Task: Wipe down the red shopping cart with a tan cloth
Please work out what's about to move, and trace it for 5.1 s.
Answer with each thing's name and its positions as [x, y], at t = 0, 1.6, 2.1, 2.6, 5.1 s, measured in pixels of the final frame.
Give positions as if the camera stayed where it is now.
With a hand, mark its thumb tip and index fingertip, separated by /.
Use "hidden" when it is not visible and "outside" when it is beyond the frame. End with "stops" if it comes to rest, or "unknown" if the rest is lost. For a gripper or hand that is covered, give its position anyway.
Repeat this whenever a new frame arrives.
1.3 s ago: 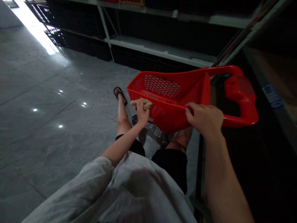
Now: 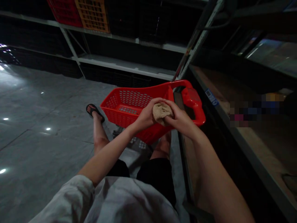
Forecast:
red shopping cart: [146, 110] [142, 111] [142, 109] [143, 113] [153, 107]
tan cloth: [162, 112] [169, 110] [166, 87] [176, 116] [166, 110]
left hand: [166, 117]/[163, 101] [163, 121]/[156, 124] [164, 122]/[157, 124] [166, 121]/[158, 123] [136, 131]/[134, 128]
right hand: [167, 116]/[162, 99] [171, 108]/[168, 108] [167, 87]/[166, 87] [183, 118]/[175, 118] [165, 113]/[160, 111]

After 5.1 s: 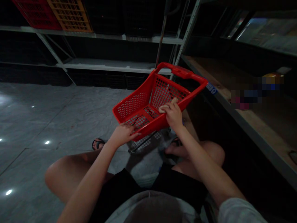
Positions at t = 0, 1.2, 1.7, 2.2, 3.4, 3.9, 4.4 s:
red shopping cart: [153, 105] [161, 101] [160, 104] [160, 102] [155, 106] [161, 100] [164, 103]
tan cloth: [167, 107] hidden [184, 100] hidden [194, 93] [154, 125] [150, 134]
left hand: [140, 133]/[137, 130] [148, 132]/[140, 133] [150, 134]/[140, 135] [144, 132]/[136, 132] [141, 137]/[132, 139] [147, 137]/[139, 137] [152, 140]/[149, 124]

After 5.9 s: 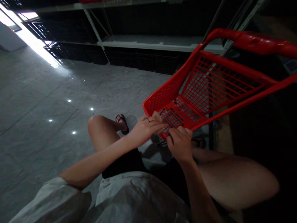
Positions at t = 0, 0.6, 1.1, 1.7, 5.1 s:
red shopping cart: [197, 93] [200, 92] [201, 93] [198, 99] [178, 107]
tan cloth: [157, 119] [162, 135] [165, 134] [152, 130] [159, 80]
left hand: [157, 125]/[163, 123] [156, 139]/[167, 132] [162, 133]/[165, 130] [148, 129]/[151, 128] [160, 84]/[156, 83]
right hand: [170, 134]/[167, 138] [173, 137]/[171, 141] [172, 135]/[169, 140] [173, 145]/[168, 145] [188, 107]/[188, 112]

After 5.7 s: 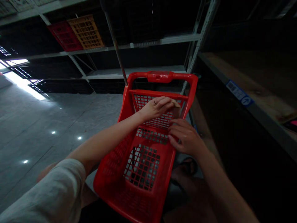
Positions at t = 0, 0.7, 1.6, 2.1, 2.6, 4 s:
red shopping cart: [148, 139] [151, 136] [152, 134] [149, 137] [152, 136] [151, 134]
tan cloth: [174, 108] [181, 103] [170, 121] [179, 110] hidden [150, 106]
left hand: [166, 107]/[173, 104] [175, 102]/[179, 97] [167, 125]/[169, 125] [174, 114]/[176, 112] unknown
right hand: [169, 135]/[168, 137] [170, 132]/[172, 139] [170, 132]/[171, 138] [171, 132]/[173, 139] stops

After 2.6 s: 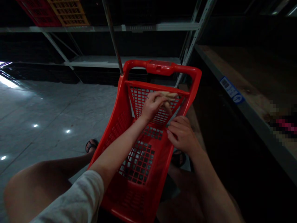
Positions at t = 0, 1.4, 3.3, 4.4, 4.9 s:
red shopping cart: [146, 133] [145, 131] [153, 125] [149, 129] [149, 126]
tan cloth: hidden [144, 101] [167, 133] [164, 133] [162, 138]

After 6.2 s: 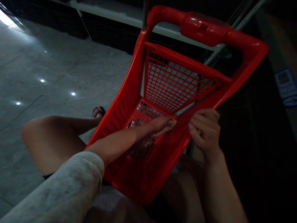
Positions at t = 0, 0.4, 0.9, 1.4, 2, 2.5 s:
tan cloth: [167, 127] [193, 106] [184, 113] [178, 120] [169, 131] hidden
left hand: [170, 122]/[172, 121] [194, 107]/[192, 100] [186, 118]/[190, 111] [178, 126]/[184, 119] [169, 139]/[176, 139] unknown
right hand: [189, 123]/[188, 130] [207, 115]/[201, 113] [207, 114]/[201, 112] [209, 116]/[198, 114] [209, 116]/[199, 112] [201, 122]/[193, 115]

